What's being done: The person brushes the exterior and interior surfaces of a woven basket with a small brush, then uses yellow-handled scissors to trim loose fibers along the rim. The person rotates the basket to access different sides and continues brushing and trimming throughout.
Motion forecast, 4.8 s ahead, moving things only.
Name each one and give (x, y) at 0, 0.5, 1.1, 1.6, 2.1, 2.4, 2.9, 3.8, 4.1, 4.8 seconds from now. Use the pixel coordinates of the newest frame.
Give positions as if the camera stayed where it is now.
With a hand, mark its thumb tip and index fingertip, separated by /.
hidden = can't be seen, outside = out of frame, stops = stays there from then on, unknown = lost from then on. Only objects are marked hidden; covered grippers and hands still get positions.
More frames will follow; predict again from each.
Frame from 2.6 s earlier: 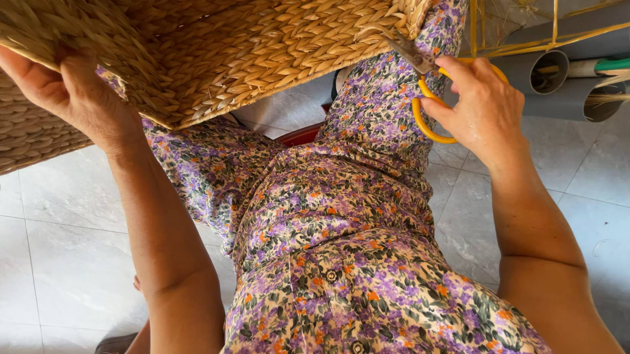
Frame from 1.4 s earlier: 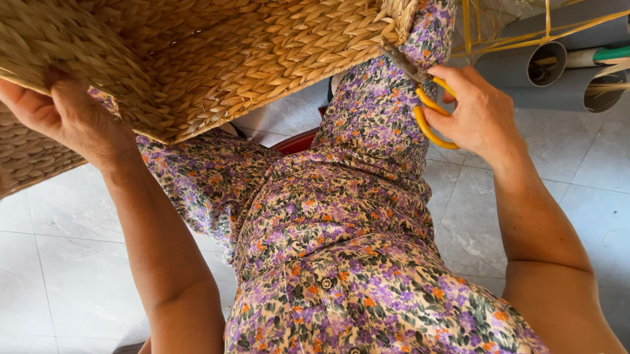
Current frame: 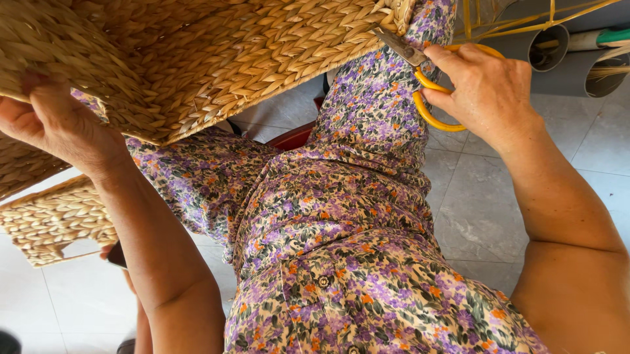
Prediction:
yellow-handled scissors: (431, 74) (415, 74) (352, 59) (355, 59) (347, 56) (346, 56) (344, 54) (324, 73) (372, 41) (323, 64)
left hand: (44, 79)/(23, 72) (53, 86)/(11, 71) (61, 93)/outside (59, 89)/outside (62, 86)/outside (58, 82)/outside (58, 81)/outside (59, 80)/outside (62, 85)/outside (62, 83)/outside
right hand: (425, 93)/(432, 51) (408, 101)/(418, 52) (351, 77)/(345, 35) (353, 80)/(346, 39) (347, 80)/(337, 36) (346, 76)/(338, 39) (345, 74)/(335, 36) (327, 92)/(317, 53) (363, 68)/(362, 30) (325, 85)/(316, 42)

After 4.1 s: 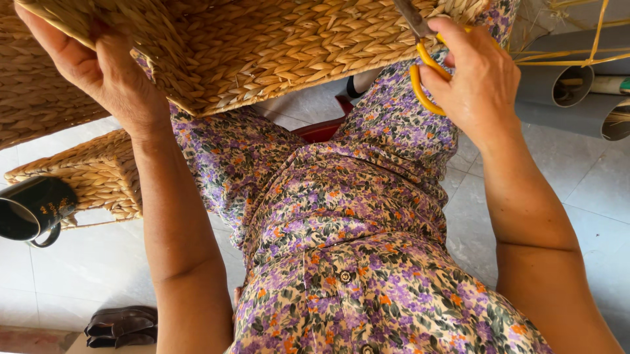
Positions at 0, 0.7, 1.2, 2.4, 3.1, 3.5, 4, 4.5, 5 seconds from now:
large woven rectangular basket: (241, 39) (244, 40) (242, 39) (253, 2) (274, 6) outside outside (250, 29) (248, 23)
yellow-handled scissors: (431, 49) (376, 64) (393, 59) outside (628, 32) (622, 40) stops
small pink brush: hidden hidden hidden hidden hidden hidden hidden (258, 16) outside
left hand: (108, 38)/(29, 12) (109, 37)/(30, 8) (110, 35)/(31, 5) (104, 19)/outside outside (109, 14)/outside (112, 28)/outside (128, 47)/(65, 10) (134, 66)/(67, 18)
right hand: (416, 75)/(424, 37) (373, 85)/(373, 41) (386, 75)/(387, 38) outside unknown

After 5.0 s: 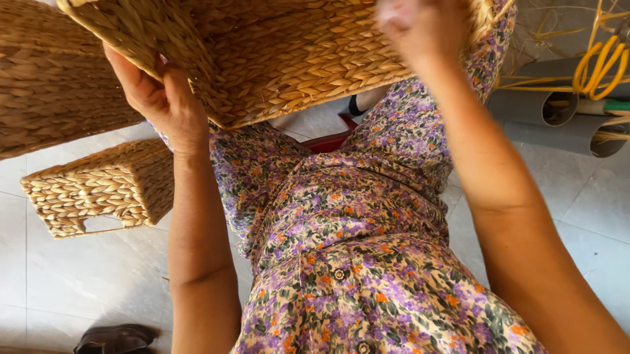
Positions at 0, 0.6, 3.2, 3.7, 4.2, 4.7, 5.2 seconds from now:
large woven rectangular basket: (276, 39) (297, 52) (328, 55) (333, 49) stops
yellow-handled scissors: (602, 61) (602, 61) (602, 61) (342, 104) (342, 105) (336, 105) (331, 104)
small pink brush: (396, 14) (371, 21) (388, 28) stops
left hand: (171, 73)/(122, 27) (173, 68)/(118, 23) (169, 40)/(170, 61) (180, 45)/(182, 69) (186, 48)/(186, 64) (185, 48)/(181, 61) (184, 47)/(181, 60)
right hand: (379, 23)/(389, 2) (357, 28)/(361, 21) unknown

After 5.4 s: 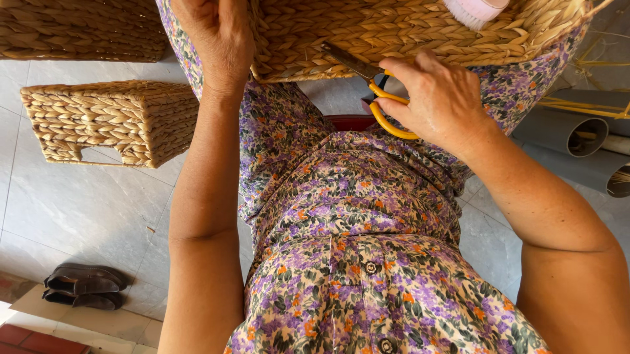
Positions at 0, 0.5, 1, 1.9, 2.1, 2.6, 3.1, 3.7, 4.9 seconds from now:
large woven rectangular basket: (389, 25) (392, 28) (375, 27) (379, 25) (376, 24) (393, 25) (393, 21) (389, 19) (382, 25)
yellow-handled scissors: (384, 87) (387, 85) (379, 95) (386, 90) (386, 86) (389, 86) (390, 84) (389, 70) (433, 76)
left hand: outside outside outside outside outside (297, 14)/outside (308, 42)/(307, 41) (311, 43)/(314, 38) (360, 20)/(359, 13)
right hand: (379, 104)/(384, 62) (383, 98)/(385, 67) (376, 107)/(377, 76) (377, 113)/(379, 65) (377, 109)/(377, 64) (379, 110)/(378, 66) (386, 111)/(380, 67) (386, 93)/(379, 47) (423, 99)/(424, 60)

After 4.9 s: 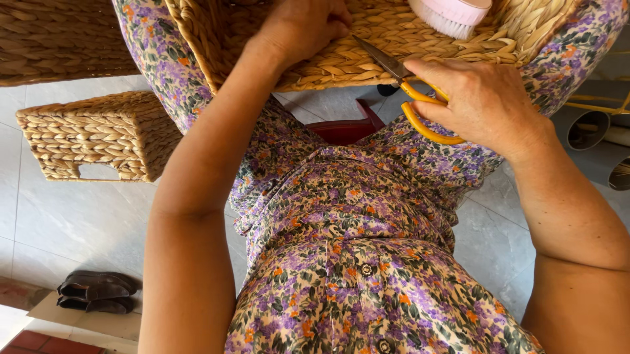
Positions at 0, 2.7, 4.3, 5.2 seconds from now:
large woven rectangular basket: (369, 28) outside (336, 12) outside
yellow-handled scissors: (415, 86) outside outside outside
small pink brush: (450, 14) (450, 14) (454, 0) (346, 8)
left hand: (346, 24)/(345, 17) (347, 69)/(352, 33) (201, 2)/outside outside
right hand: (412, 104)/(411, 64) outside outside (337, 31)/outside

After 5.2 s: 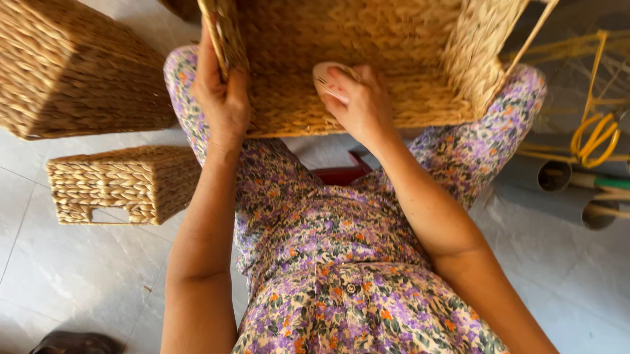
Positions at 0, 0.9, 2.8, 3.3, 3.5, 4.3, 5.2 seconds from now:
large woven rectangular basket: (354, 44) (370, 2) (296, 45) (337, 45) (335, 20) outside outside
small pink brush: (336, 83) (336, 80) (378, 122) (368, 115) (366, 117) (363, 87) (333, 97)
left hand: (235, 62)/(209, 17) outside (143, 68)/outside (182, 43)/outside (269, 71)/outside (274, 106)/(234, 27) (271, 100)/(224, 24)
right hand: (329, 98)/(334, 69) (332, 83)/(336, 55) (370, 149)/(383, 110) (358, 134)/(367, 106) (357, 135)/(366, 106) (354, 110)/(363, 81) (335, 116)/(340, 87)

